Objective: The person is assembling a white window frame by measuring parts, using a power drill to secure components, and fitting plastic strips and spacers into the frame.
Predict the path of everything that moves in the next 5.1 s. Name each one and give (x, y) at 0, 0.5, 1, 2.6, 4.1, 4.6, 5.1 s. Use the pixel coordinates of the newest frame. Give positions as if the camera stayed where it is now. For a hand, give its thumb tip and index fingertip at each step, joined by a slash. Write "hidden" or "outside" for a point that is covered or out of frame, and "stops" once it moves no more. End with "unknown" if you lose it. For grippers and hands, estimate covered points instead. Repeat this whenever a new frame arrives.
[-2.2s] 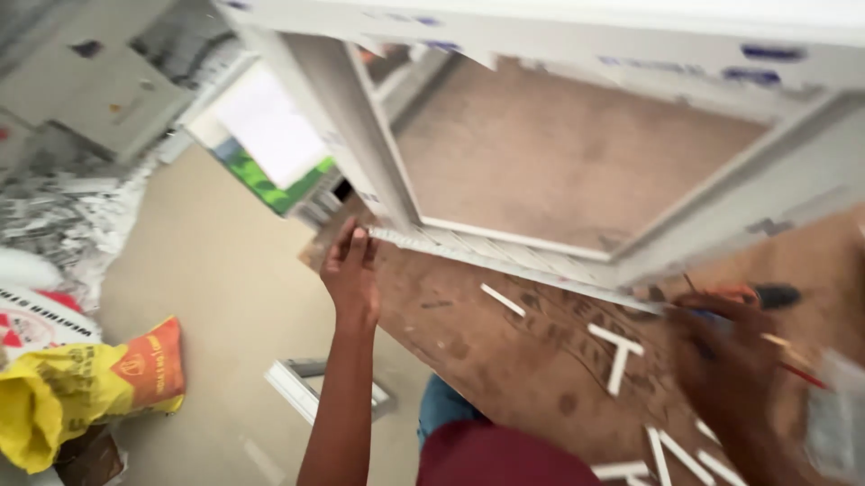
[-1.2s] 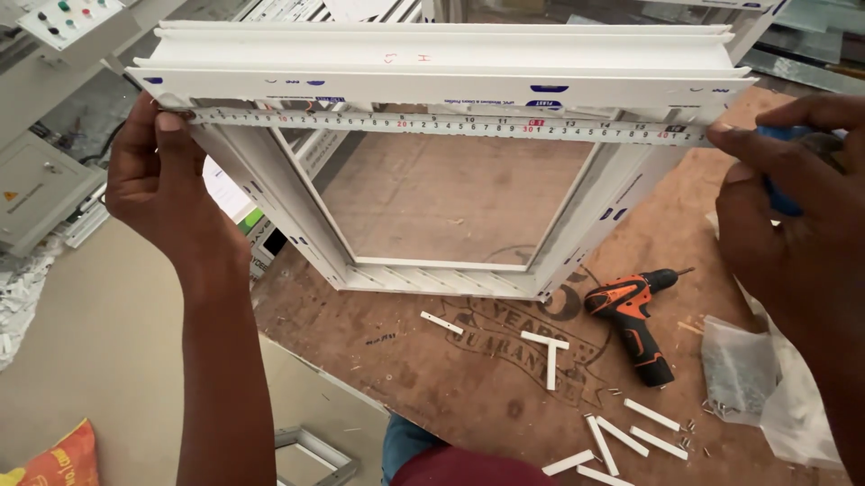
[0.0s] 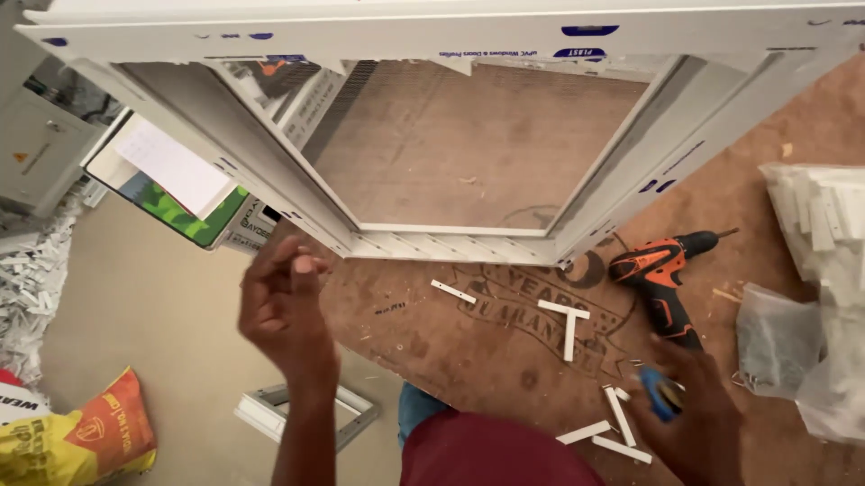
white window frame with small blue labels: (459, 149) (459, 149) (496, 147) (627, 42) outside outside outside
left hand: (304, 258)/(291, 243) (319, 59)/outside (489, 75)/outside (431, 60)/outside (438, 242)/(423, 219) stops

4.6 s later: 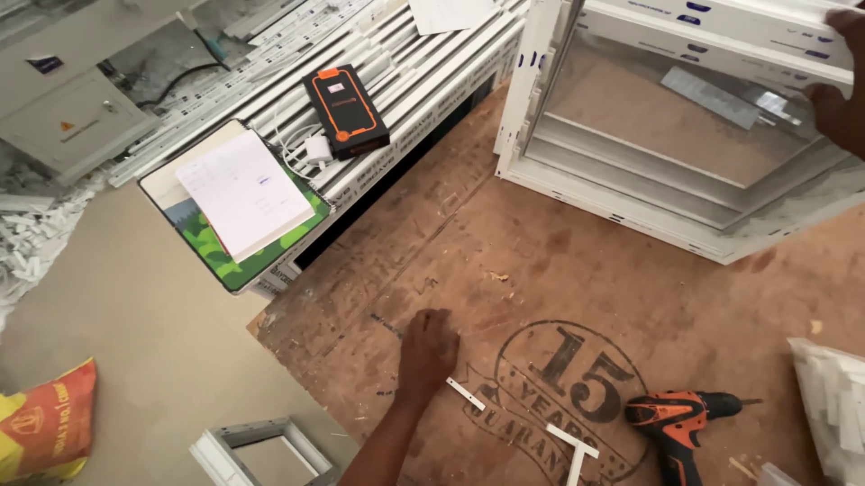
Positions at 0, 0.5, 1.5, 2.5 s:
white window frame with small blue labels: (683, 121) (649, 120) hidden hidden
white I-PLAST window frame: hidden hidden (266, 386) (320, 337)
left hand: (455, 337)/(446, 310) (460, 332)/(452, 310) (352, 439)/(361, 442) (340, 345)/(335, 342)

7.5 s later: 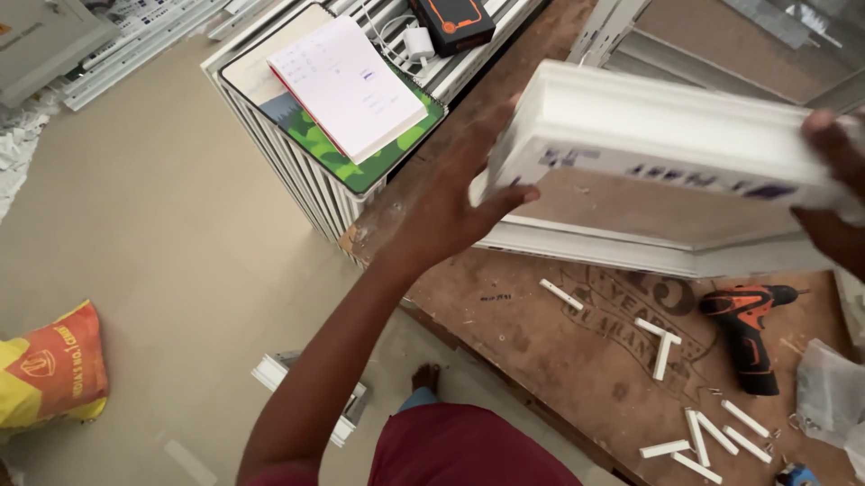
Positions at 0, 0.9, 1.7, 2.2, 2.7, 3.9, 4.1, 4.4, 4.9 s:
white I-PLAST window frame: (669, 189) (650, 163) (657, 177) (654, 184) (630, 186) (659, 185) (663, 181) (683, 165) (745, 80)
left hand: (538, 195)/(510, 98) (510, 175)/(479, 102) (491, 166)/(460, 120) (492, 170)/(461, 122) (493, 179)/(462, 129) (508, 187)/(486, 132) (511, 182)/(492, 137) (534, 155)/(517, 111) (615, 47)/outside
right hand: (790, 213)/(803, 149) (711, 287)/(745, 261) (587, 360)/(593, 344) (594, 362)/(598, 353) (592, 360)/(593, 351) (764, 274)/(784, 272) (772, 262)/(794, 259) (780, 248)/(810, 252) (815, 175)/(843, 187)

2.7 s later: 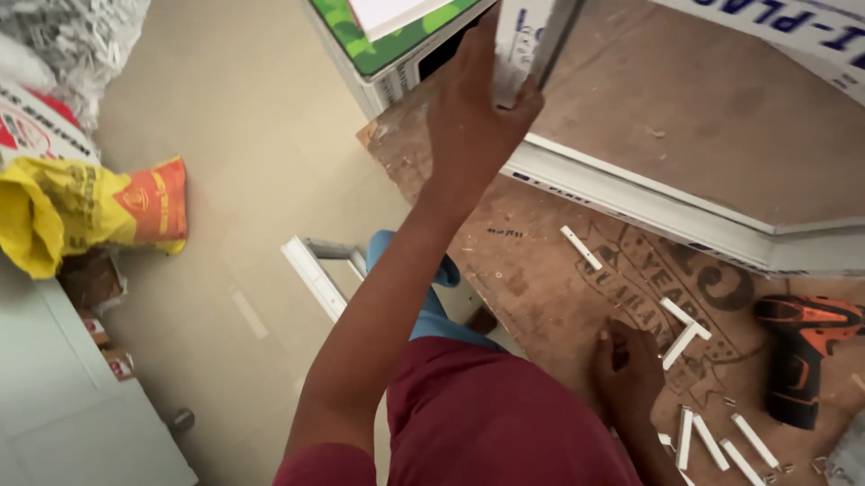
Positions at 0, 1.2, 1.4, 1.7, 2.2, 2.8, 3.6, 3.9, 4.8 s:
white I-PLAST window frame: (703, 121) (756, 140) (765, 135) (804, 120) outside outside outside outside outside
left hand: (531, 87)/(498, 6) (548, 101)/(532, 18) (552, 95)/(539, 28) (593, 66)/outside outside outside outside outside outside
right hand: (604, 332)/(609, 324) outside outside outside outside outside outside outside outside

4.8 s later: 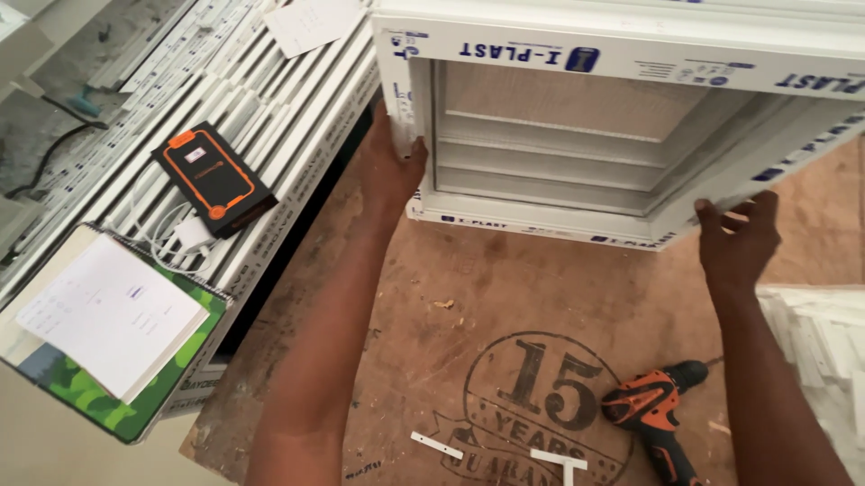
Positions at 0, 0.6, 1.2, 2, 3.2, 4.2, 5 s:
white I-PLAST window frame: (568, 138) (570, 135) (572, 140) (578, 161) (567, 373) (575, 291) (584, 273)
left hand: (419, 140)/(394, 95) (420, 141)/(385, 96) (419, 142)/(385, 93) (416, 159)/(382, 114) (354, 338)/(333, 324) unknown
right hand: (702, 203)/(735, 200) (701, 196)/(741, 192) (696, 200)/(738, 194) (701, 217)/(742, 212) (678, 419)/(699, 415) (690, 375)/(778, 370) (698, 368)/(789, 365)

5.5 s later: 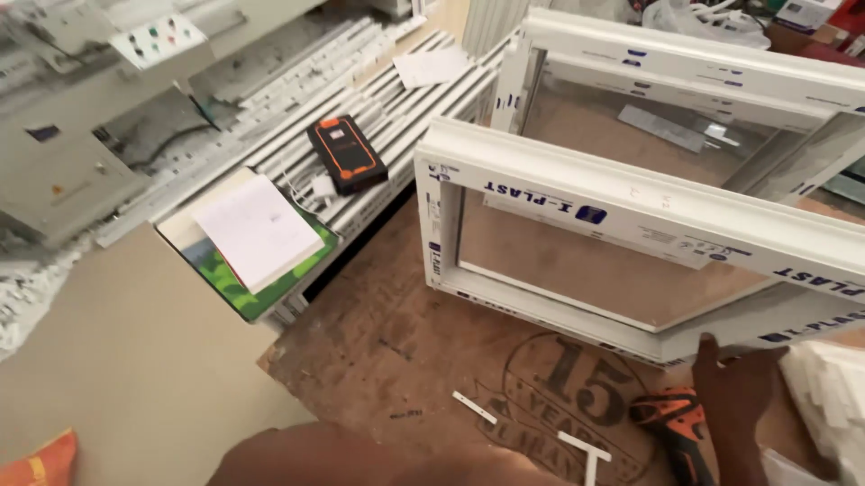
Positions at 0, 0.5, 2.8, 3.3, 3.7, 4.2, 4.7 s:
white I-PLAST window frame: (601, 263) (599, 266) (647, 239) (658, 206) (643, 188) (635, 181) (632, 186)

